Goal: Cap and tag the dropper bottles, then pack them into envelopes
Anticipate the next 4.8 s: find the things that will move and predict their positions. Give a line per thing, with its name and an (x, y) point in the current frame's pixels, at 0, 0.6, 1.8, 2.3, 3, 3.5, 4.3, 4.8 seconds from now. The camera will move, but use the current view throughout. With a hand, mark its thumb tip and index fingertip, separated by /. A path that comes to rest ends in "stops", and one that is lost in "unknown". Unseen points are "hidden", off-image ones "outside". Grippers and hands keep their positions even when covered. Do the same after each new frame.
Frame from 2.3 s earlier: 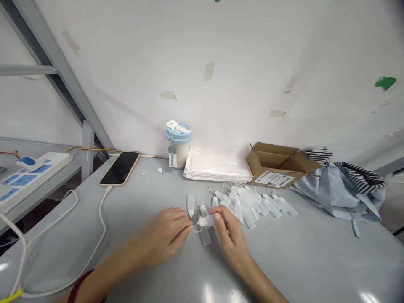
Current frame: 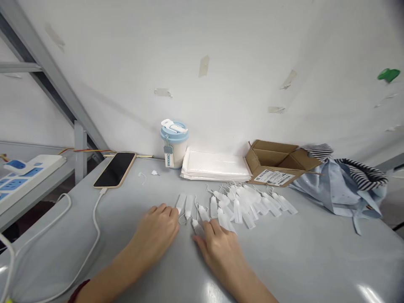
small translucent dropper bottle: (198, 229) (210, 220) (205, 221) (204, 219) (206, 219) (205, 220) stops
left hand: (173, 217)/(173, 225) (186, 213)/(188, 207) (189, 211)/(191, 221) (187, 209)/(189, 220) (187, 209)/(190, 220) (186, 213)/(187, 225) (187, 219)/(191, 225) (187, 219)/(193, 225)
right hand: (196, 232)/(201, 237) (212, 218)/(206, 220) (209, 218)/(202, 222) (209, 216)/(202, 221) (211, 214)/(201, 219) (209, 215)/(202, 222) (208, 217)/(202, 218) (209, 220)/(201, 217)

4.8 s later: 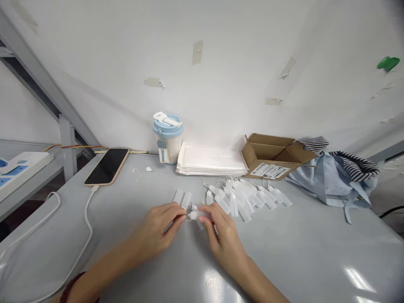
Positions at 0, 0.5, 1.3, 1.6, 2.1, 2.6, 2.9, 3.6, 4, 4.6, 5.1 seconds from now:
small translucent dropper bottle: (199, 215) (201, 212) (179, 198) stops
small translucent dropper bottle: (200, 223) (200, 223) (198, 216) (197, 215) (201, 209) (207, 206) (210, 208) (207, 213) (206, 216) stops
left hand: (182, 215)/(188, 220) (184, 217)/(190, 215) (169, 205)/(165, 215) (175, 212)/(163, 224) (174, 202)/(168, 213) (186, 210)/(186, 217) (186, 213)/(178, 229) (186, 219)/(190, 229) (185, 220)/(187, 234) (187, 222)/(193, 221) (185, 222)/(190, 228)
right hand: (204, 215)/(196, 212) (206, 212)/(198, 209) (197, 221)/(199, 216) (201, 220)/(201, 220) (208, 210)/(204, 207) (216, 201)/(211, 207) (219, 197)/(215, 209) (216, 200)/(213, 216) (214, 204)/(213, 219) (215, 204)/(213, 217) (213, 203)/(212, 221)

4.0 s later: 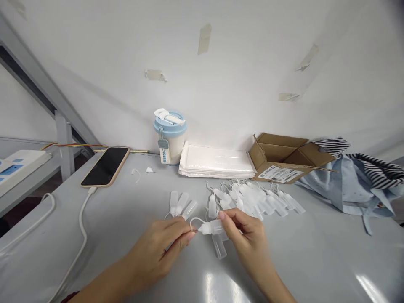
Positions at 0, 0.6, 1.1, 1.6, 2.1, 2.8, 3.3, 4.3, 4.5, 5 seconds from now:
small translucent dropper bottle: (211, 227) (212, 225) (211, 228) (209, 231) (190, 211) stops
small translucent dropper bottle: (219, 245) (219, 245) (219, 245) (219, 245) (219, 245) (219, 245) (214, 236) (212, 231) (215, 229) (206, 235)
left hand: (188, 231)/(190, 246) (190, 232)/(196, 231) (187, 234)/(193, 241) (187, 232)/(191, 236) (182, 227)/(179, 240) (176, 218)/(167, 237) (180, 220)/(170, 238) (184, 226)/(193, 224) (183, 222)/(188, 228) (185, 227)/(189, 233)
right hand: (221, 213)/(219, 229) (221, 212)/(219, 227) (219, 211)/(219, 232) (214, 214)/(213, 235) (211, 214)/(217, 216) (213, 230)/(223, 243) (211, 239)/(224, 254) (208, 232)/(209, 236) (210, 230)/(211, 234) (203, 237)/(201, 244)

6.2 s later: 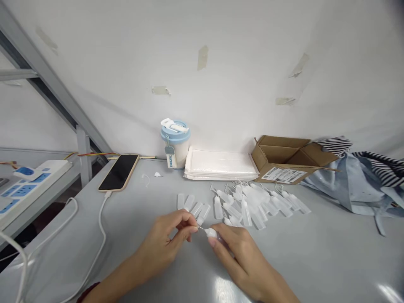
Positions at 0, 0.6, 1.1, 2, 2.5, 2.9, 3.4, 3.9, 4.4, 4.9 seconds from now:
small translucent dropper bottle: (214, 235) (213, 238) (215, 241) (212, 240) (216, 246) (216, 229) (202, 219) stops
small translucent dropper bottle: (218, 208) (218, 208) (218, 208) (218, 208) (218, 208) (218, 208) (215, 205) (221, 211) (215, 217) (208, 223)
left hand: (195, 223)/(193, 234) (196, 226)/(195, 238) (197, 230)/(199, 239) (195, 231)/(200, 233) (196, 241)/(202, 253) (195, 235)/(193, 247) (196, 237)/(181, 251) (187, 213)/(188, 199) (189, 220)/(187, 230) (190, 222)/(192, 229)
right hand: (211, 238)/(218, 253) (213, 241)/(225, 257) (212, 245)/(223, 261) (203, 240)/(211, 249) (197, 249)/(210, 251) (228, 213)/(219, 220) (215, 218)/(212, 217) (222, 215)/(224, 210) (218, 222)/(212, 214) (216, 226)/(206, 218)

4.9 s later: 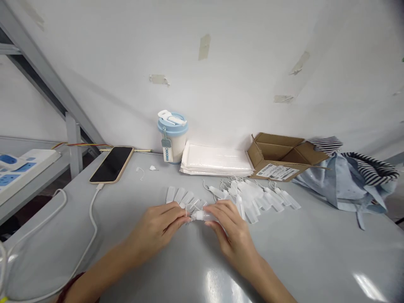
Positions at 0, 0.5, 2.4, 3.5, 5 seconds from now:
small translucent dropper bottle: (204, 215) (203, 216) (200, 218) (204, 220) (199, 208)
left hand: (186, 214)/(187, 222) (185, 215)/(187, 223) (187, 218)/(185, 225) (184, 219)/(188, 224) (172, 209)/(169, 211)
right hand: (211, 219)/(202, 210) (212, 219)/(200, 212) (214, 220)/(199, 215) (214, 223)/(199, 213) (212, 216)/(222, 226)

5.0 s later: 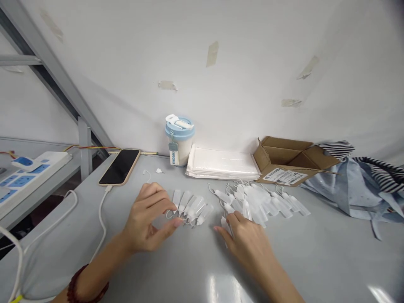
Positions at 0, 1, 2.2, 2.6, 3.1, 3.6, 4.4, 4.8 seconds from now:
small translucent dropper bottle: (226, 225) (212, 243) (209, 230) (209, 230) (212, 233) (215, 237) (212, 236) (186, 190)
left hand: (180, 213)/(177, 214) (197, 218)/(203, 217) (200, 214)/(208, 223) (198, 221)/(206, 232) (202, 227)/(207, 224) (206, 231)/(204, 244) (201, 229)/(204, 239) (176, 194)/(175, 203)
right hand: (219, 220)/(229, 230) (207, 248)/(209, 253) (210, 223)/(201, 241) (208, 224)/(211, 247) (210, 228)/(221, 249) (214, 232)/(224, 256) (216, 232)/(208, 247) (216, 211)/(215, 200)

